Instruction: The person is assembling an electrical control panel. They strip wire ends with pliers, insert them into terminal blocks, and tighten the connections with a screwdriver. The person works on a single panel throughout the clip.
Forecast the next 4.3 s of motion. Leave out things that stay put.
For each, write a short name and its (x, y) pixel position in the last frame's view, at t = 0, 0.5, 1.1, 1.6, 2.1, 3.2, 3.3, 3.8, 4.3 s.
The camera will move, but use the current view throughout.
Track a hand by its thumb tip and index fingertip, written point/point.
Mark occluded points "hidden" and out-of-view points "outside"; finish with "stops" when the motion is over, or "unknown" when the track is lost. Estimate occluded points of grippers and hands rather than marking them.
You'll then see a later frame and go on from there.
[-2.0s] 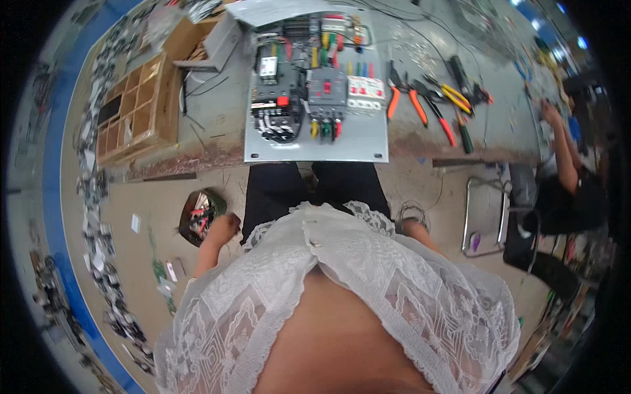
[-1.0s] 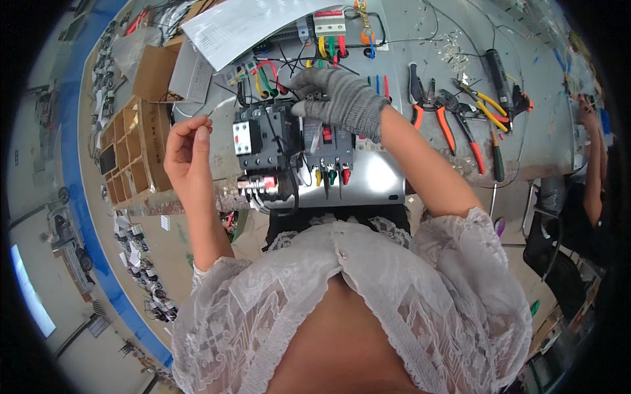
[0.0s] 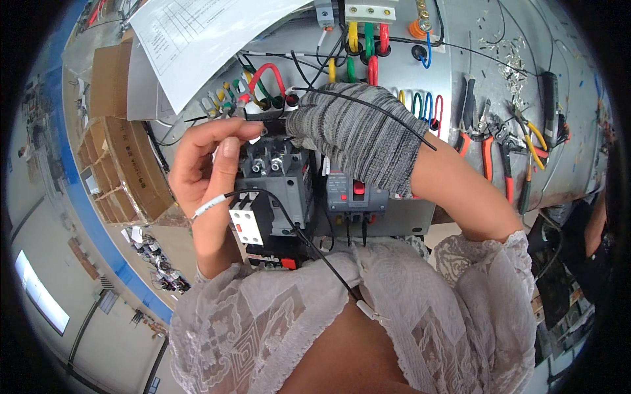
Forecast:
thin black wire: (271, 120) (283, 119) (274, 91) (290, 52) (279, 65) (267, 78) (266, 94) (224, 54) (234, 45)
left hand: (233, 139)/(237, 122) (247, 134)/(261, 113) (238, 116)/(249, 80) (269, 89)/(280, 46) (276, 76)/(266, 54) (251, 102)/(239, 99) (246, 119)/(229, 114) (226, 81)/(225, 79) (232, 71)/(228, 65)
right hand: (306, 140)/(300, 123) (319, 131)/(305, 120) (360, 111)/(359, 89) (298, 67)/(309, 33) (291, 73)/(294, 46) (282, 95)/(284, 67) (286, 111)/(285, 84) (252, 85)/(259, 52) (252, 80)/(266, 49)

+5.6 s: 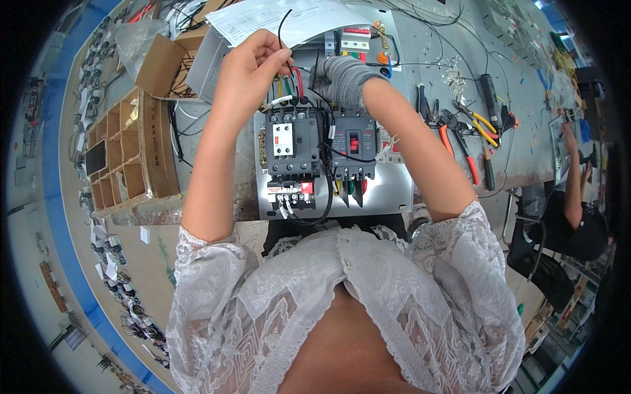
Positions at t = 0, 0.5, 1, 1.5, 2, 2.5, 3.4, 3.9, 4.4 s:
orange-handled wire stripper: (435, 126) (435, 126) (435, 126) (435, 126) (435, 126) (435, 126) (435, 121) (512, 125) (385, 39)
thin black wire: (284, 51) (287, 45) (288, 42) (286, 38) (287, 43) (276, 45) (282, 45) (287, 49) (293, 51)
left hand: (287, 51)/(283, 54) (290, 42)/(286, 47) (292, 35)/(290, 39) (290, 36)/(290, 40) (287, 48)/(281, 40) (277, 49)/(265, 38) (284, 51)/(264, 38) (285, 57)/(266, 43) (293, 55)/(272, 42)
right hand: (321, 91)/(321, 84) (308, 90)/(317, 83) (306, 83)/(306, 74) (300, 58)/(301, 52) (295, 60)/(298, 52) (422, 89)/(424, 83) (441, 140)/(450, 126) (506, 141)/(522, 115) (394, 52)/(386, 24)

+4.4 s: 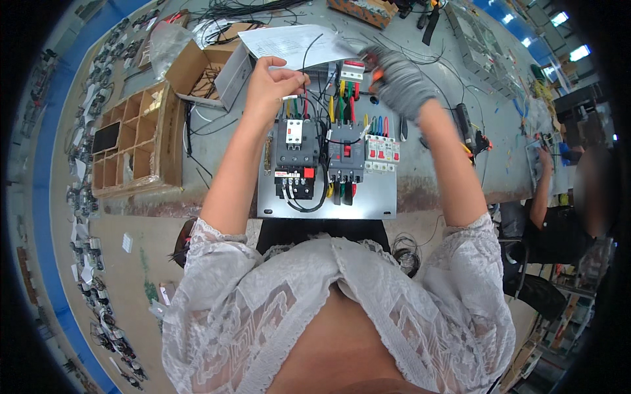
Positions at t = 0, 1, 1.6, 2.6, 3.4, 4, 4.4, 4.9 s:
orange-handled wire stripper: (373, 69) (330, 81) (352, 81) (373, 88) (336, 93) (337, 95) (336, 93) (378, 64)
thin black wire: (303, 73) (310, 79) hidden (317, 94) stops
left hand: (303, 75)/(287, 64) (303, 84)/(300, 64) (241, 73)/(240, 68) (317, 86)/(315, 79) (307, 88)/(310, 87) stops
right hand: (378, 79)/(375, 58) (342, 95)/(333, 72) (364, 90)/(362, 63) (371, 100)/(377, 78) (348, 106)/(348, 82) (347, 108)/(348, 81) (346, 109)/(347, 84) (361, 76)/(356, 71)

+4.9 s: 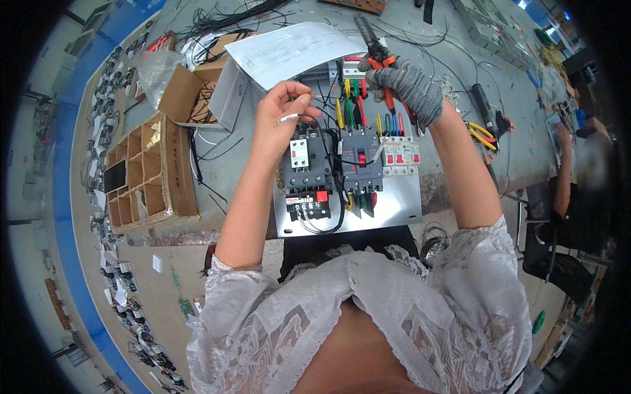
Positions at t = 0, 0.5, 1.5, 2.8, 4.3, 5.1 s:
orange-handled wire stripper: (381, 61) (366, 89) (367, 104) (368, 98) (355, 107) (359, 107)
thin black wire: (315, 100) (327, 98) (331, 98) (337, 95) (328, 106) (328, 102)
left hand: (310, 95)/(310, 92) (320, 96)/(311, 87) (332, 92)/(328, 96) (337, 98)/(337, 103) (322, 96)/(324, 95) (328, 94)/(327, 95)
right hand: (364, 76)/(357, 70) (371, 102)/(373, 80) (376, 118)/(379, 96) (368, 115)/(369, 96) (362, 121)/(369, 102) (357, 127)/(356, 118)

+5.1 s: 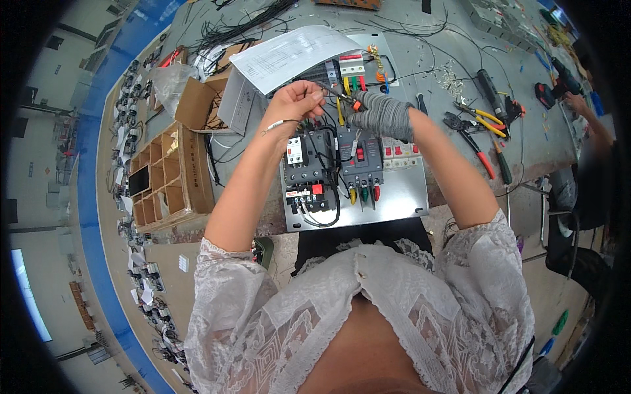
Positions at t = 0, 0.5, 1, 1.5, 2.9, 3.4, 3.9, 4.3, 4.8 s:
orange-handled wire stripper: (354, 102) (368, 49) (335, 58) (348, 56) (355, 101) (356, 109) (349, 102) (349, 102) (342, 102)
thin black wire: (323, 100) (322, 97) (322, 81) (329, 77) (321, 96) (321, 100) (321, 101) (321, 101) (313, 101)
right hand: (354, 121)/(353, 113) (353, 60)/(359, 57) (330, 77)/(329, 65) (343, 75)/(340, 63) (367, 112)/(368, 94) (364, 122)/(367, 103) (354, 116)/(354, 90) (350, 116)/(352, 90) (354, 114)/(353, 96)

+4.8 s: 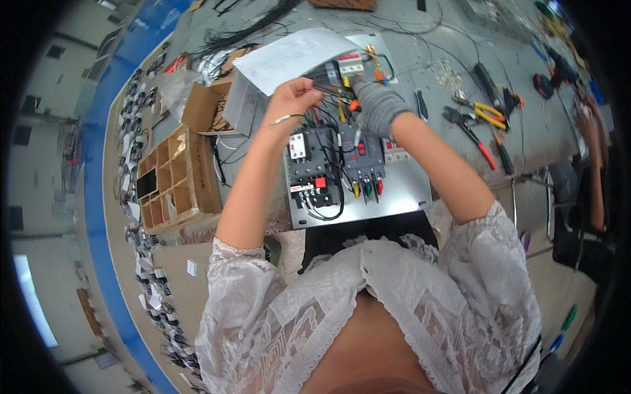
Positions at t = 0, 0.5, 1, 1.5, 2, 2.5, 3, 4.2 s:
orange-handled wire stripper: (350, 99) (389, 114) (454, 132) (439, 149) stops
thin black wire: (322, 98) (344, 85) (343, 81) (318, 99) (318, 104) (321, 104) (321, 101) (328, 93)
left hand: (323, 95)/(322, 96) (347, 89)/(346, 91) (338, 90)/(341, 86) (313, 96)/(314, 91) (312, 95)/(314, 91) (316, 99)/(316, 98) (314, 100)/(313, 97) (325, 96)/(328, 92)
right hand: (362, 112)/(360, 95) (371, 104)/(365, 101) (439, 142)/(451, 128) (426, 158)/(433, 140) (477, 124)/(478, 118) (428, 74)/(426, 70) (421, 73)/(420, 69) (334, 78)/(327, 68)

